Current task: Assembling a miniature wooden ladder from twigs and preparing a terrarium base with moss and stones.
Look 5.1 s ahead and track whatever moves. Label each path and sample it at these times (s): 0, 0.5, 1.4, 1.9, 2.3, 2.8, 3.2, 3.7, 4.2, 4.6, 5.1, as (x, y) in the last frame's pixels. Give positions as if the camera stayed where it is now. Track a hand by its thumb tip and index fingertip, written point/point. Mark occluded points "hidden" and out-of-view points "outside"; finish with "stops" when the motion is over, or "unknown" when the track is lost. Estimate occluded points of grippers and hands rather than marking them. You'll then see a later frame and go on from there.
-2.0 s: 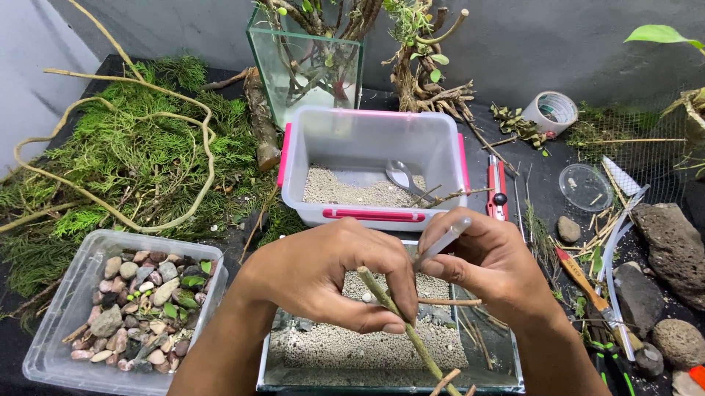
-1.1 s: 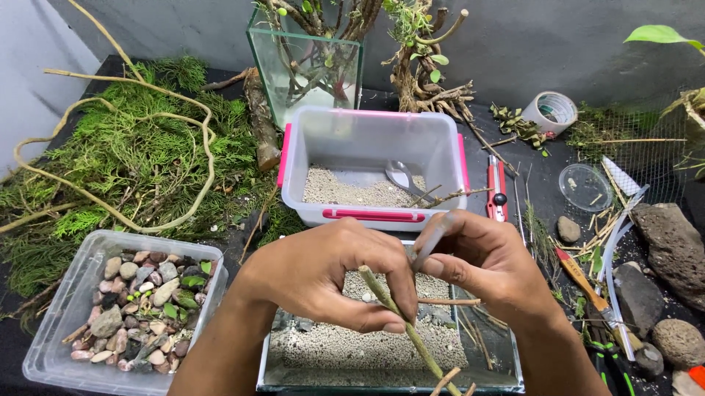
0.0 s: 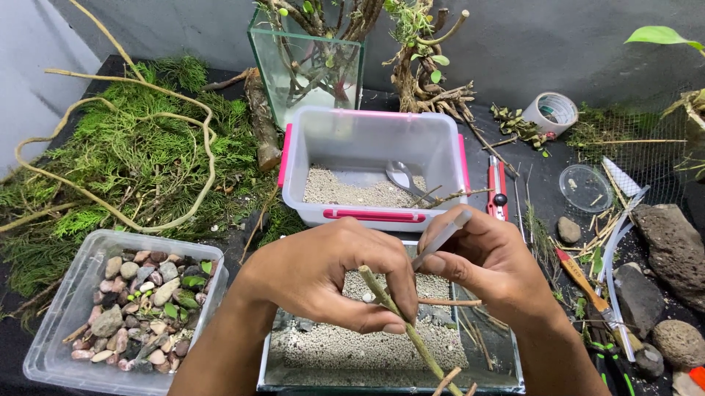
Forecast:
green branch with twig rungs (partial ladder): (413, 334) (413, 336) (413, 336) (413, 337) (413, 337) (427, 331) (428, 323) (430, 326) (426, 327) stops
short brown twig: (441, 301) (440, 304) (441, 304) (440, 305) (440, 305) (443, 289) stops
translucent hot glue stick: (425, 253) (425, 254) (425, 255) (423, 256) (425, 256) (421, 248) (414, 241) stops
red lighter: hidden hidden hidden hidden hidden (524, 315) (524, 315) (531, 305) (538, 295) (584, 267) (497, 217)
left hand: (403, 330)/(410, 318) (401, 331)/(410, 320) (400, 333)/(410, 319) (401, 333)/(409, 318) (401, 333)/(411, 320) (408, 323)/(412, 310) (415, 313)/(415, 303) (414, 315)/(415, 305) (413, 317)/(413, 307) (411, 318)/(414, 309) (407, 314)/(407, 310)
right hand: (428, 261)/(432, 254) (430, 264)/(423, 250) (429, 266)/(424, 252) (428, 266)/(421, 254) (427, 266)/(424, 253) (577, 211)/(565, 177) (512, 283)/(512, 278) (506, 318)/(515, 284) (530, 303)/(535, 297) (593, 244)/(589, 243) (524, 186)/(482, 228)

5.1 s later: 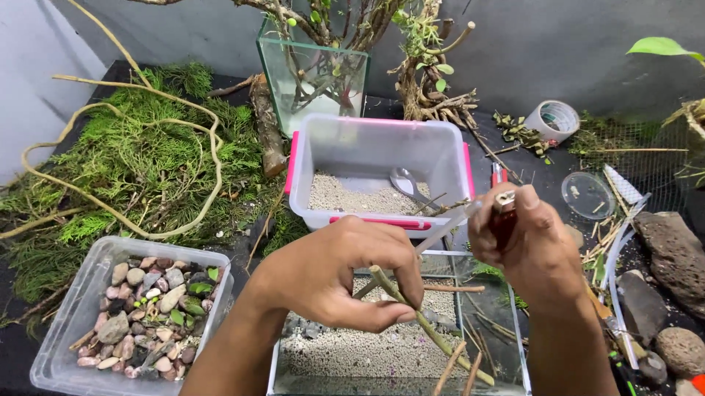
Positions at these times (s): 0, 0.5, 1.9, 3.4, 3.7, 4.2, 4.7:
short brown twig: (445, 288) (446, 297) (444, 303) stops
translucent hot glue stick: (422, 246) (428, 254) (426, 260) (426, 262) (426, 264) (425, 260) (422, 257)
red lighter: (503, 220) (507, 232) (495, 234) (489, 235) stops
right hand: (527, 190)/(485, 231) (515, 207)/(477, 238) (498, 214)/(468, 208) (496, 212)/(470, 205) (493, 215)/(465, 204) (495, 211)/(470, 203) (498, 210)/(473, 201)

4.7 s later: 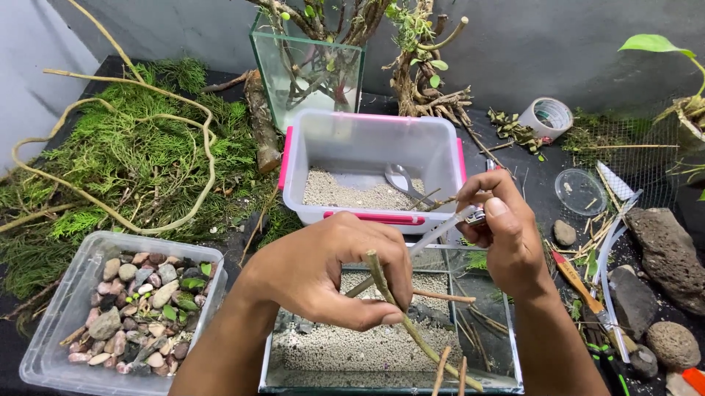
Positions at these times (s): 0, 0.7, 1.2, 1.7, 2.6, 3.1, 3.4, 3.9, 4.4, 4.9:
green branch with twig rungs (partial ladder): (412, 329) (413, 331) (413, 334) (413, 334) (412, 331) (413, 332) (412, 332) (414, 337) (405, 346) (410, 346)
short brown twig: (435, 296) (435, 297) (436, 302) (436, 300) (437, 298) (436, 300) (437, 300) (437, 304) (430, 310) (435, 306)
red lighter: (478, 224) (477, 223) (472, 228) (472, 227) (476, 223) (472, 224) (472, 227) (498, 214) (491, 275) (483, 347)
left hand: (403, 318)/(401, 310) (402, 321)/(402, 310) (403, 324)/(405, 314) (403, 321)/(401, 316) (402, 321)/(400, 312) (402, 321)/(401, 312) (404, 324)/(404, 312) (400, 327)/(402, 316) (393, 335)/(397, 321) (392, 332)/(397, 320)
right hand: (491, 205)/(467, 197) (494, 203)/(466, 198) (483, 205)/(458, 199) (483, 204)/(459, 198) (488, 204)/(464, 197) (497, 207)/(458, 200) (482, 203)/(456, 199) (519, 192)/(487, 192) (511, 299)/(514, 293) (462, 243)/(445, 222)

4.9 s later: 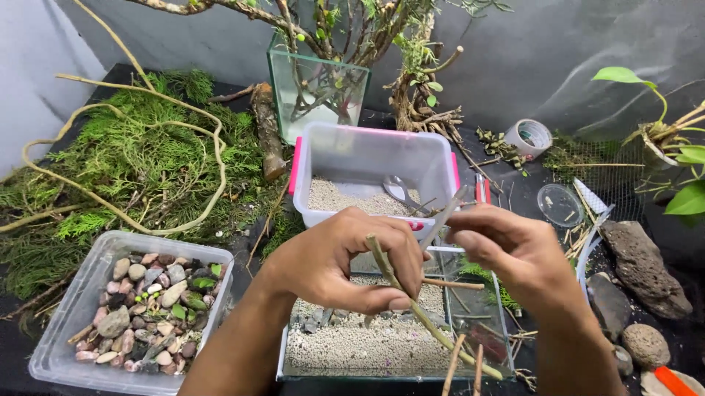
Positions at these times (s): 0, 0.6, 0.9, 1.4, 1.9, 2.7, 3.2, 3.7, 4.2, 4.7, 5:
green branch with twig rungs (partial ladder): (424, 318) (425, 293) (427, 264) stops
short brown twig: (445, 284) (442, 257) (441, 225) stops
translucent hot glue stick: (425, 242) (475, 202) (520, 220) (512, 254) (509, 253) (507, 249) stops
left hand: (410, 305)/(411, 297) (409, 285)/(409, 274) (407, 258)/(406, 250) (414, 254)/(412, 248) stops
right hand: (459, 240)/(444, 223) (491, 183)/(483, 189) (515, 220)/(507, 205) (487, 256)/(479, 235) (481, 249)/(477, 230) (475, 247)/(476, 230) (466, 250)/(480, 232) (469, 245)/(480, 232) (470, 244)/(482, 227) (472, 247)/(478, 230) (479, 252)/(473, 241)

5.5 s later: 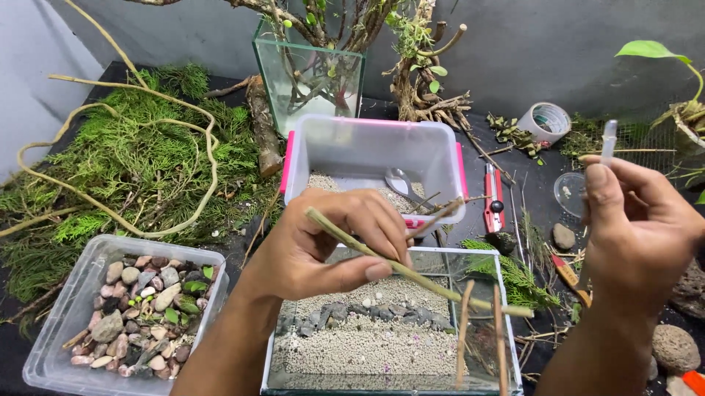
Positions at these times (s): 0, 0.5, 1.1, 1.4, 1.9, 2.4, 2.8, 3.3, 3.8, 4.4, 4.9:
green branch with twig rungs (partial ladder): (414, 276) (381, 226) (391, 227) (394, 228) (396, 221) (399, 208) (395, 201) (406, 215) (404, 280) (396, 250) (388, 223)
short brown twig: (433, 221) (392, 168) (395, 170) (397, 169) (405, 164) (499, 141) (559, 188) (551, 229) (525, 244) (489, 240) (461, 237)
translucent hot glue stick: (597, 198) (504, 143) (433, 150) (429, 138) (442, 142) stops
left hand: (389, 267)/(390, 260) (352, 223)/(350, 214) (362, 224)/(365, 223) (365, 224)/(362, 216) (364, 216)/(364, 209) (376, 210)/(374, 202) (375, 207)/(370, 199) (389, 228)/(384, 212) (417, 288)/(415, 265) (418, 255)/(411, 252) (408, 225)/(407, 222)
right hand: (593, 163)/(594, 160) (492, 128)/(482, 125) (413, 134)/(424, 120) (416, 118)/(426, 111) (406, 186)/(393, 173) (495, 145)/(494, 153) (553, 206)/(541, 207) (549, 246)/(529, 245) (521, 267)/(511, 260) (516, 253)/(508, 243) (468, 261)/(469, 229)

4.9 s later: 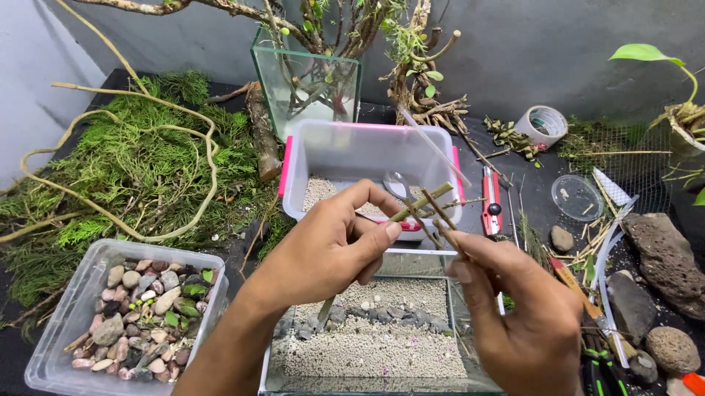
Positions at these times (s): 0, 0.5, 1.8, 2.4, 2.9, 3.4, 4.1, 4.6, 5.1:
green branch with twig rungs (partial ladder): (380, 229) (383, 235) (387, 244) (388, 241) (385, 239) stops
short brown twig: (452, 242) (416, 247) (417, 243) (415, 246) (413, 240) (413, 242) (410, 244) (408, 244) (406, 239)
right hand: (458, 266)/(459, 234) (432, 270)/(445, 259) (429, 261)/(441, 265) (426, 265)/(438, 270) (435, 272)/(465, 261) (421, 276)/(434, 270) (425, 273)/(438, 265) (423, 272)/(434, 268) (469, 257)/(488, 257)

